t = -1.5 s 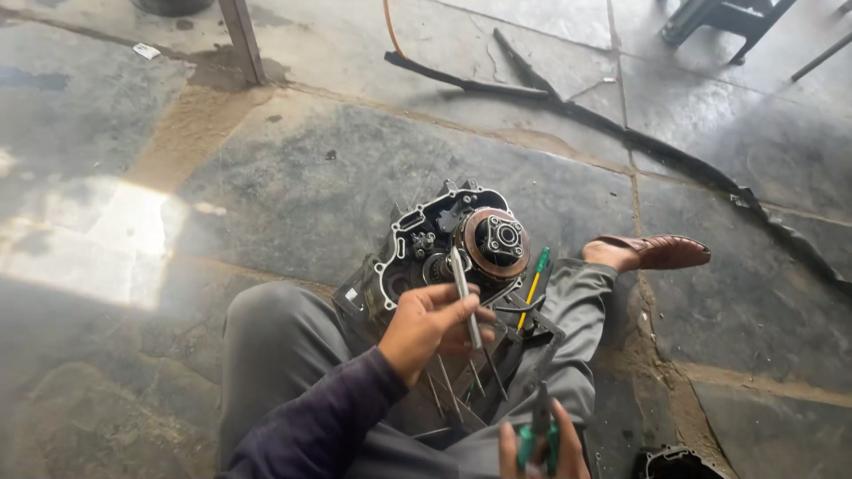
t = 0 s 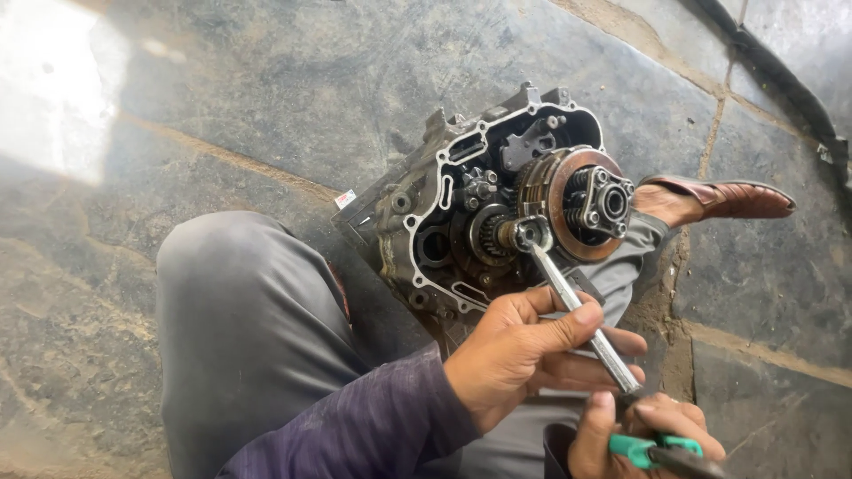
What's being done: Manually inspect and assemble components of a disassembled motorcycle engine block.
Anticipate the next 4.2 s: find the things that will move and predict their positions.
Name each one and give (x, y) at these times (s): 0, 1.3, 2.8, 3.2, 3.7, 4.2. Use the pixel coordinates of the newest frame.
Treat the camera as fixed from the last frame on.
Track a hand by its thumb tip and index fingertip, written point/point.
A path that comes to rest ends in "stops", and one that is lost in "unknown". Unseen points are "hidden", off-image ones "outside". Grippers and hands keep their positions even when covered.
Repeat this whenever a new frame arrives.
silver metal chisel: (583, 317) (576, 317) (566, 336) (552, 320) (566, 317) (570, 321)
green-handled pliers: (666, 455) (653, 461) (600, 429) (597, 435) (603, 442) (603, 402)
left hand: (590, 306)/(607, 314) (583, 314)/(597, 313) (580, 339)/(586, 333) (558, 305)/(570, 317) (571, 304)/(584, 322) (577, 313)/(588, 322)
right hand: (612, 391)/(658, 406) (600, 393)/(639, 416) (551, 390)/(585, 395) (549, 387)/(582, 403) (544, 391)/(577, 400) (562, 379)/(589, 367)

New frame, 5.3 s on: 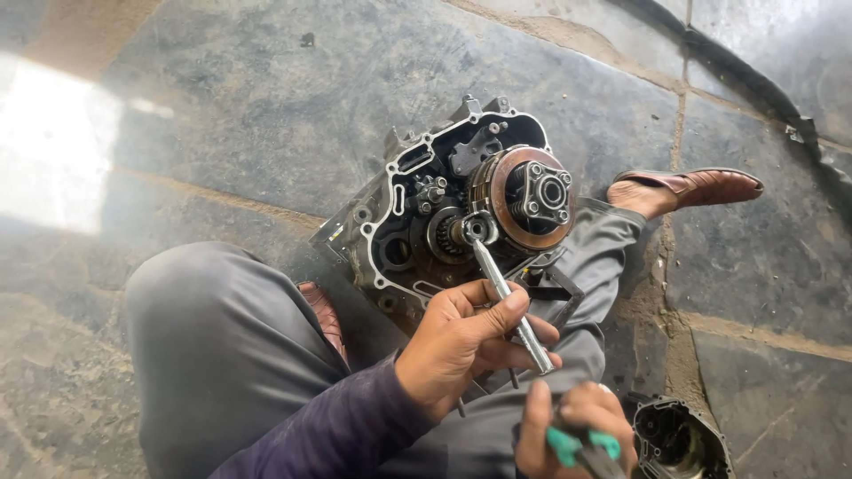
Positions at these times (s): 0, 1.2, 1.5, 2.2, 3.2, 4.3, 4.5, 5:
silver metal chisel: (511, 306) (503, 305) (485, 308) (478, 299) (456, 286) (499, 326) (505, 320) (508, 319)
green-handled pliers: (588, 451) (551, 412) (524, 427) (511, 475) (477, 476) (498, 477) (523, 467) (545, 475)
left hand: (516, 293)/(525, 307) (508, 293)/(522, 296) (496, 295)/(511, 295) (486, 286)/(506, 287) (465, 263)/(488, 265) (511, 315)/(514, 305) (517, 307)/(518, 305) (523, 309)/(521, 305)
right hand: (541, 382)/(571, 402) (527, 367)/(540, 391) (507, 377)/(526, 400) (519, 397)/(531, 431) (487, 401)/(510, 435) (514, 420)/(533, 433) (522, 411)/(547, 429) (536, 405)/(514, 430)

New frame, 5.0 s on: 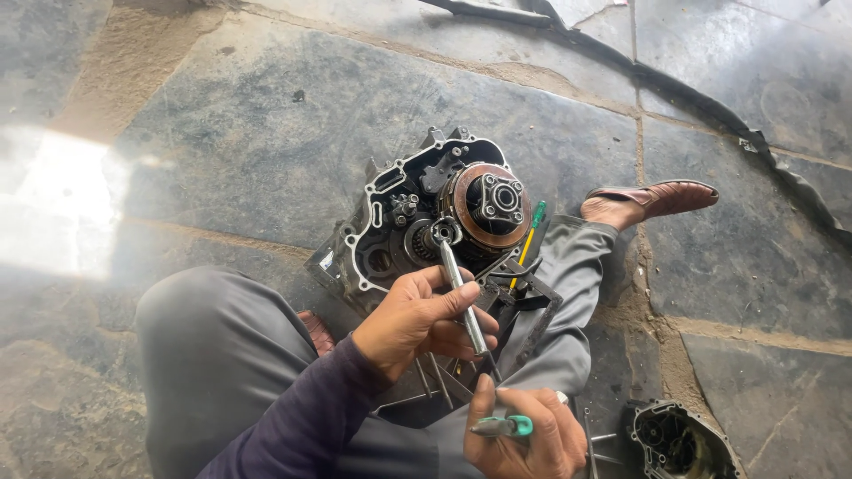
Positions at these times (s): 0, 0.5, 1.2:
green-handled pliers: (503, 427) (496, 405) (503, 441)
right hand: (494, 371)/(472, 389) (480, 357)/(499, 370) (486, 371)/(507, 395)

